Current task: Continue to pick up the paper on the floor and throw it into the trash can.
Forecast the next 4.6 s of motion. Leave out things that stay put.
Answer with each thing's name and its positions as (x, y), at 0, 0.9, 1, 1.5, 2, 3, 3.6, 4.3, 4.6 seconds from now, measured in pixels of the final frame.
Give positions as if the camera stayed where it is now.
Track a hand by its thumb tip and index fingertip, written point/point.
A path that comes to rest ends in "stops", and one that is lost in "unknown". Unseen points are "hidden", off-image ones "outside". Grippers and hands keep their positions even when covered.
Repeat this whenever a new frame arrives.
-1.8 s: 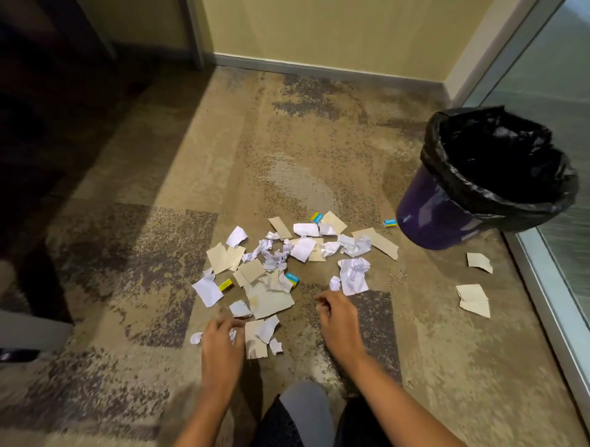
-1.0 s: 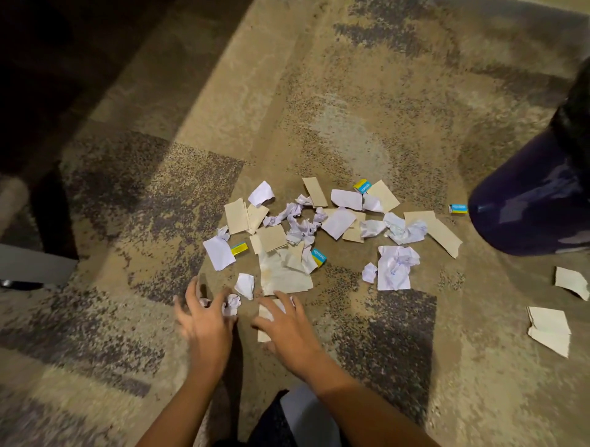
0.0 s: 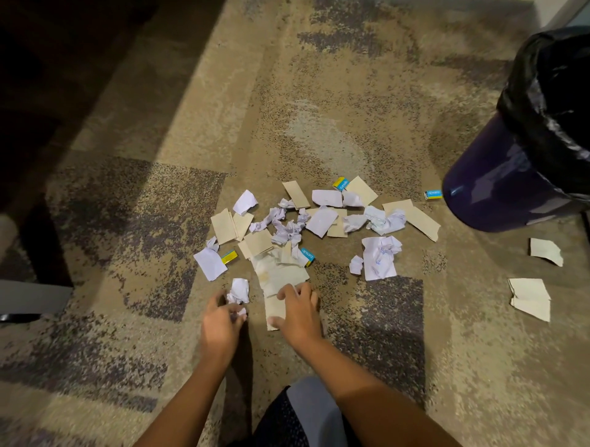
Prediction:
tan cardboard piece with paper scraps: (275, 312) (293, 296) (292, 295) (273, 293) (324, 278) outside hidden hidden hidden
small bunch of white paper scraps: (238, 294) (254, 286) (253, 280) (254, 277) (254, 280) (531, 127) hidden hidden hidden
left hand: (242, 312)/(241, 307) (257, 302)/(257, 295) (257, 300)/(257, 290) (253, 302)/(257, 289) (248, 287)/(249, 286) (522, 139)/(519, 139) outside (411, 232)/(414, 240) (342, 261)/(345, 268)
right hand: (273, 315)/(281, 296) (292, 314)/(315, 294) (287, 314)/(308, 288) (275, 300)/(284, 292) (321, 288)/(326, 282) outside outside (491, 250)/(487, 242) (418, 272)/(417, 263)

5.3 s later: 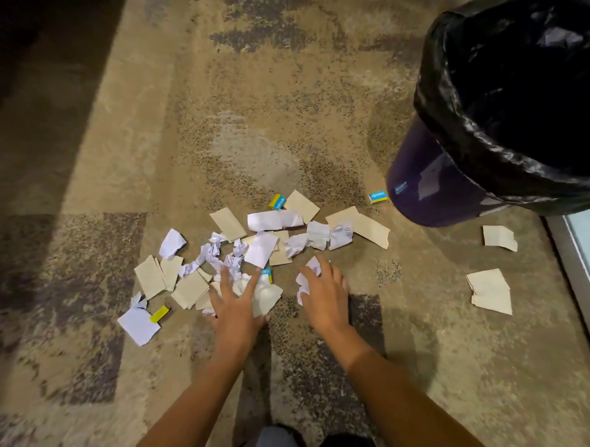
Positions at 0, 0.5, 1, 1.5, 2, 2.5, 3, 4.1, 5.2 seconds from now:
cream paper napkin: (258, 295) (235, 289) (219, 315) (228, 310) (470, 159) hidden hidden hidden hidden
large crumpled white paper: (309, 276) (326, 283) (312, 285) (338, 292) (527, 158) (544, 148) hidden hidden hidden
left hand: (263, 315)/(257, 269) (225, 294)/(234, 280) (202, 328)/(219, 304) (214, 313)/(229, 299) (461, 147)/(471, 103) outside/(535, 72) (445, 169)/(474, 195) outside (173, 323)/(130, 283)
right hand: (302, 292)/(301, 264) (334, 297)/(325, 281) (324, 301)/(327, 289) (360, 309)/(350, 307) (566, 178)/(560, 178) outside (555, 197)/(542, 186) outside (184, 302)/(195, 244)

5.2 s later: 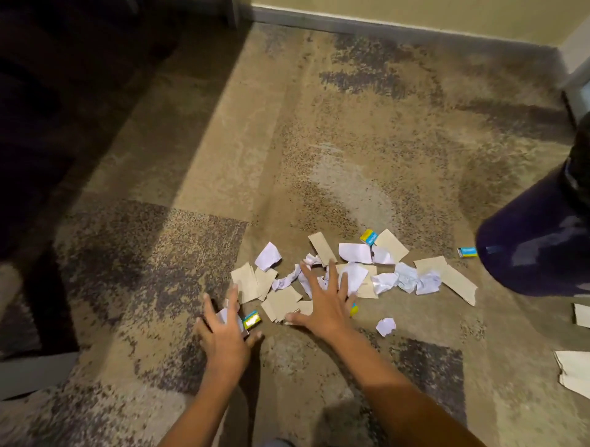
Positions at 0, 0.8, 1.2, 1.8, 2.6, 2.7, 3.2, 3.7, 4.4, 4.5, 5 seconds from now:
white paper sheet: (229, 319) hidden hidden hidden (248, 384) (258, 380) (334, 394) (561, 355) outside outside hidden
small yellow and blue box: (252, 320) hidden hidden hidden (244, 354) (255, 355) (350, 371) outside hidden hidden hidden
bunch of tan cardboard pieces: (283, 304) (280, 310) (271, 317) (278, 329) (394, 354) (418, 364) outside outside outside hidden hidden
tan cardboard squares: (245, 282) (245, 282) (234, 295) (226, 293) stops
left hand: (264, 333)/(235, 287) (245, 314)/(266, 266) (231, 335)/(252, 288) (226, 325)/(226, 314) (248, 357)/(244, 339) (252, 361)/(249, 339) (355, 380)/(359, 355) outside outside outside outside
right hand: (283, 317)/(300, 264) (300, 315)/(285, 292) (283, 341)/(269, 303) (302, 337)/(285, 320) (390, 356)/(409, 338) (408, 362)/(433, 346) (589, 434)/outside outside outside outside outside

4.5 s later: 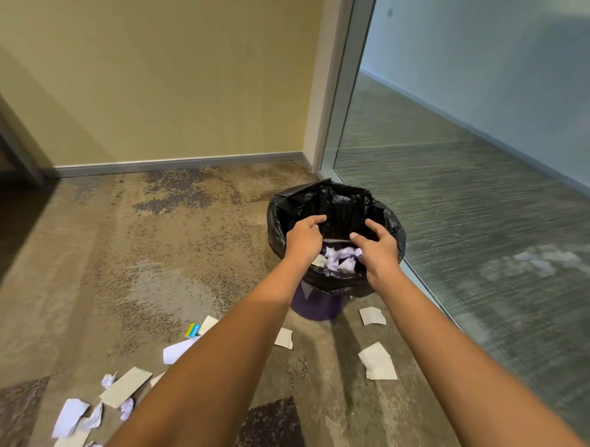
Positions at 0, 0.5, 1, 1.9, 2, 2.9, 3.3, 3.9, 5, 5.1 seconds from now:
tan cardboard squares: outside outside outside outside outside outside outside outside (65, 445) (59, 445)
bunch of crumpled white scraps: (71, 417) (71, 417) (71, 417) (71, 417) (71, 417) (71, 417) (81, 415) (145, 418) outside (169, 444)
left hand: (309, 226)/(323, 218) (316, 277)/(332, 277) outside outside outside outside/(41, 418) outside/(57, 427) outside outside/(65, 443) outside
right hand: (349, 235)/(363, 220) (354, 283)/(348, 283) outside outside outside outside/(59, 408) outside/(60, 445) (145, 441)/(131, 435) outside/(146, 445) outside/(157, 443)

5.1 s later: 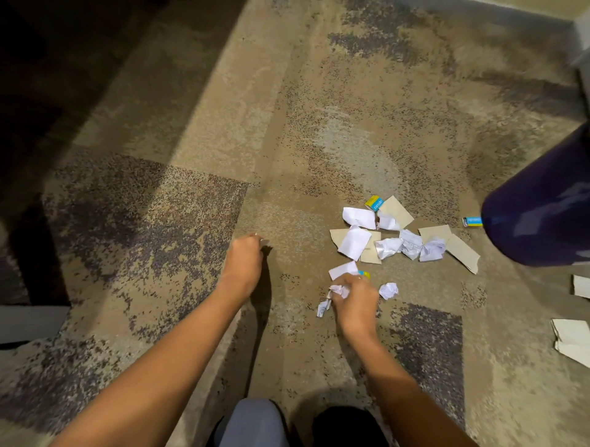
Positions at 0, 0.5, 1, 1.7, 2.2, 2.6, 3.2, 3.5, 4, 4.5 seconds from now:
tan cardboard squares: (261, 242) (263, 282) (247, 309) (251, 334) outside hidden outside outside outside hidden
bunch of crumpled white scraps: (338, 289) (322, 303) (335, 301) (423, 331) outside outside outside outside outside hidden
left hand: (253, 249)/(258, 247) (253, 279)/(252, 278) (238, 304)/(241, 299) (238, 333)/(235, 309) outside/(346, 401) outside outside outside outside outside
right hand: (339, 292)/(337, 285) (319, 318)/(313, 291) (334, 317)/(332, 296) (412, 346)/(415, 343) outside outside outside outside outside outside

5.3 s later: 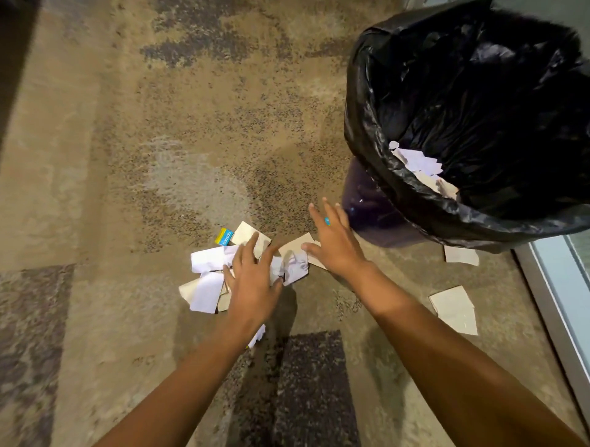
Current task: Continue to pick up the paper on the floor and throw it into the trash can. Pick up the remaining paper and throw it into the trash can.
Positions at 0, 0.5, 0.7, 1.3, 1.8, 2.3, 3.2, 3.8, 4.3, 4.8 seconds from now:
wad of crumpled white papers: (289, 267) (270, 273) (278, 275) (262, 304) (343, 257) (460, 159) hidden hidden hidden hidden
tan cardboard strip: (316, 258) (319, 266) (319, 273) (350, 294) (446, 281) (493, 201) hidden hidden hidden hidden
small yellow and blue box: (326, 221) (343, 258) (331, 275) (382, 284) (486, 302) hidden hidden hidden hidden hidden
small white paper scrap: hidden hidden hidden hidden hidden hidden (501, 253) (450, 208) (480, 145) hidden
left hand: (280, 278)/(278, 241) (285, 287)/(300, 248) (273, 289)/(285, 255) (259, 298)/(253, 295) (340, 271)/(322, 244) (509, 109)/(449, 96) (261, 399)/(274, 385) (242, 411)/(198, 354) (239, 401)/(212, 356) (237, 403)/(210, 352)
right hand: (303, 244)/(313, 204) (323, 286)/(310, 253) (336, 291)/(317, 260) (364, 317)/(356, 294) (506, 308)/(490, 293) outside (539, 363)/(502, 334) (444, 242)/(441, 221) (452, 188)/(458, 149) (353, 252)/(341, 233)

